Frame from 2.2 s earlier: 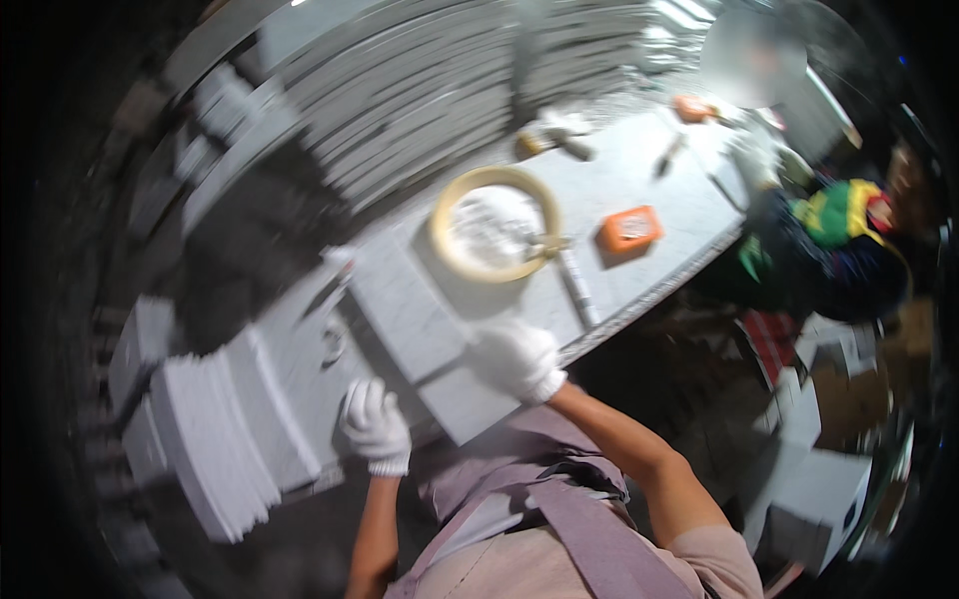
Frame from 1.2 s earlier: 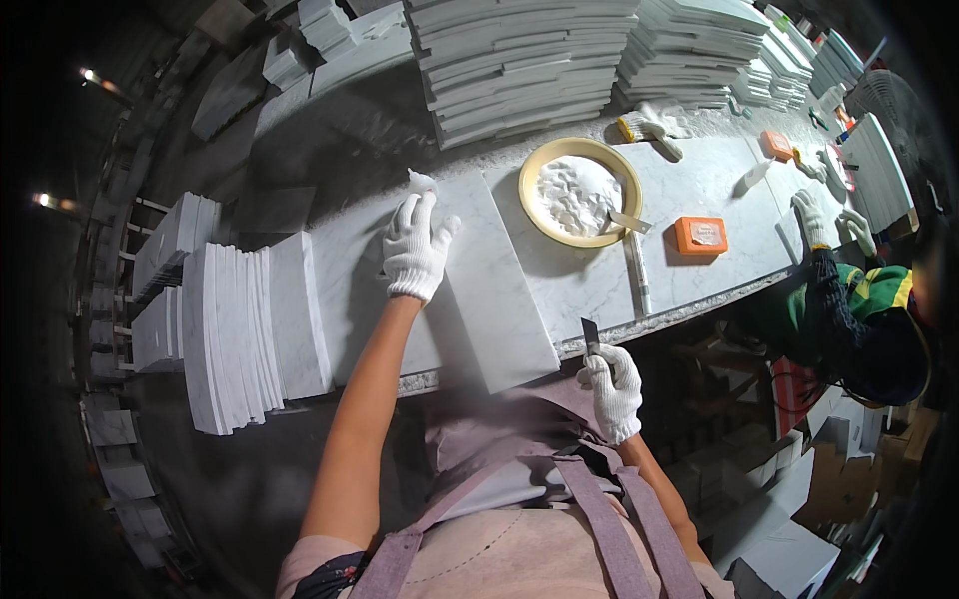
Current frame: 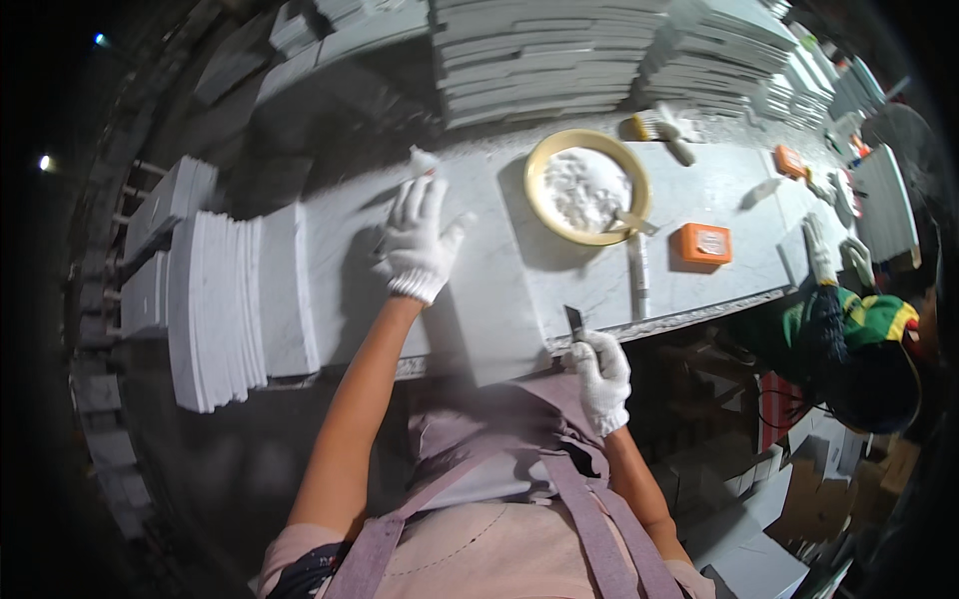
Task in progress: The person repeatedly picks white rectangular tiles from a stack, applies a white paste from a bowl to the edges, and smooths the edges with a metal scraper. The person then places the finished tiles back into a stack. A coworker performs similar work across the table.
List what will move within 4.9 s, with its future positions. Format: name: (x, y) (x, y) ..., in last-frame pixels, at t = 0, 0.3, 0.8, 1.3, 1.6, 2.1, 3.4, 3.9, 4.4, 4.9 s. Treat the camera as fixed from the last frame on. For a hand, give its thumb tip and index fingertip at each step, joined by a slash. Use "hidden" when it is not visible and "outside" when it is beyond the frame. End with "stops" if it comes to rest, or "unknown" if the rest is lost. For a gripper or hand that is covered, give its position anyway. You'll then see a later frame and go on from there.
metal scraper blade: (574, 320) (577, 309) (515, 207) (464, 189) (457, 189) (450, 195) (583, 266) (576, 271) (561, 275) (563, 271)
left hand: (461, 222)/(442, 186) (464, 216)/(446, 179) (496, 269)/(487, 230) (514, 321)/(502, 280) (515, 321)/(504, 276) (516, 321)/(504, 279) (469, 247)/(444, 210) (357, 357)/(345, 339) (127, 512)/(115, 524) unknown
right hand: (579, 345)/(579, 337) (586, 336)/(586, 327) (535, 236)/(534, 210) (494, 210)/(478, 189) (493, 207)/(473, 190) (487, 210)/(478, 207) (586, 302)/(583, 268) (571, 268)/(569, 252) (559, 274)/(558, 258) (558, 268)/(557, 253)

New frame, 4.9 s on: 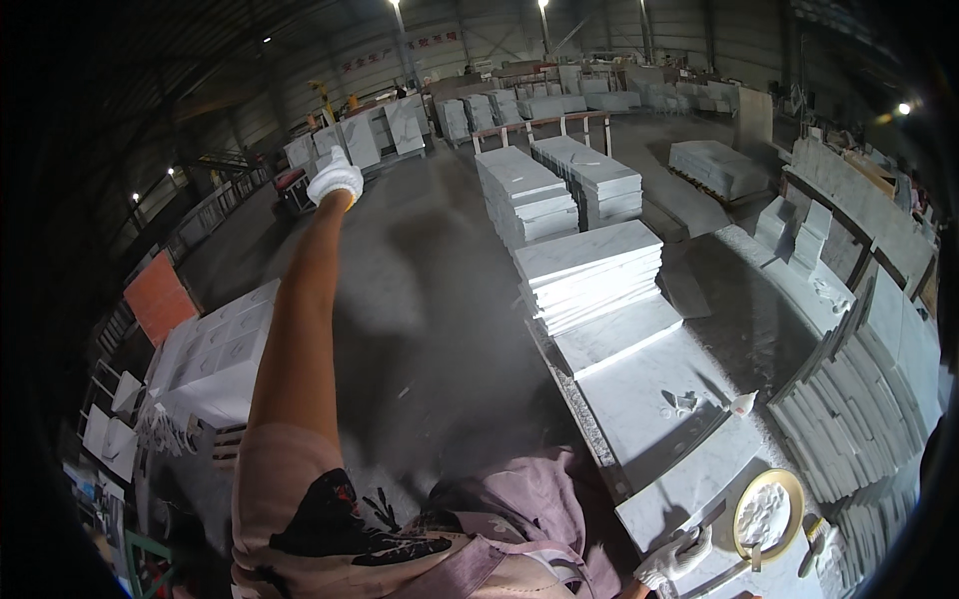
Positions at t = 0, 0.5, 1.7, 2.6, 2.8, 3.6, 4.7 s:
metal scraper blade: (691, 538) (697, 535) (666, 576) outside outside (737, 534) (745, 499)
left hand: (353, 168)/(333, 147) (332, 177)/(320, 162) (625, 504)/(642, 496) (712, 453)/(728, 442) (711, 445)/(729, 431) (652, 496)/(672, 485) (644, 499)/(655, 494)
right hand: (692, 533)/(704, 526) (699, 529)/(709, 523) (652, 583)/(659, 578) outside outside (722, 555)/(737, 550) (745, 516)/(748, 514)

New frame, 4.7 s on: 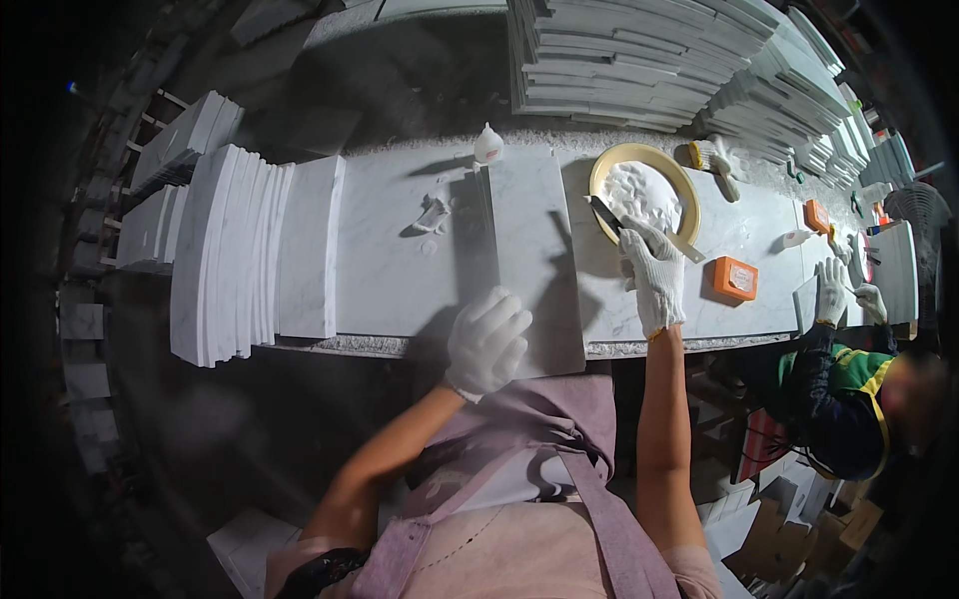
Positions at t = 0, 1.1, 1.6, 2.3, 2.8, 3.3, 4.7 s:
metal scraper blade: (605, 216) (588, 227) (615, 299) (606, 291) (599, 285) (556, 260) (518, 193)
small white glue bottle: (489, 147) (489, 147) (489, 147) (471, 136) (417, 172) (404, 236) (433, 259)
left hand: (522, 338)/(524, 318) (525, 338)/(525, 317) (516, 321)/(515, 310) (477, 151)/(463, 139) (421, 185)/(410, 172) (412, 240)/(391, 219) (451, 266)/(421, 252)
right hand: (627, 232)/(625, 221) (596, 256)/(589, 243) (610, 322)/(601, 314) (615, 374)/(609, 367) (611, 312)/(605, 281) (564, 292)/(559, 261) (527, 215)/(526, 193)

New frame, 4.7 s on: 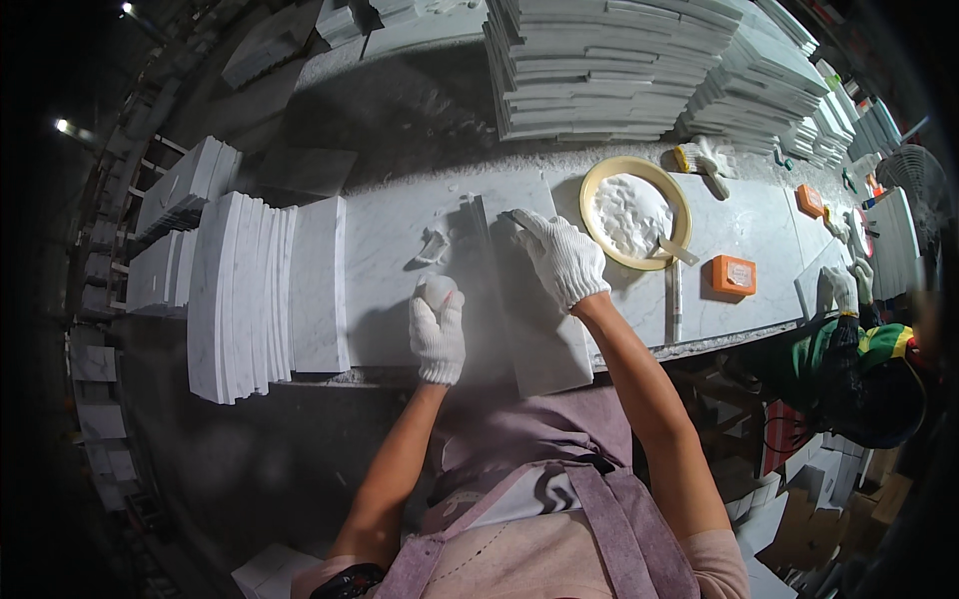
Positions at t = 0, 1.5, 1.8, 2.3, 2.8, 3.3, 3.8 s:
metal scraper blade: (512, 219) (518, 272) stops
small white glue bottle: (437, 289) (450, 250) (465, 226) (472, 225) (480, 222) stops
left hand: (456, 294)/(426, 283) (455, 265)/(433, 243) (452, 243)/(444, 213) (453, 239)/(456, 209) stops
right hand: (524, 239)/(521, 218) (531, 307)/(527, 272) stops

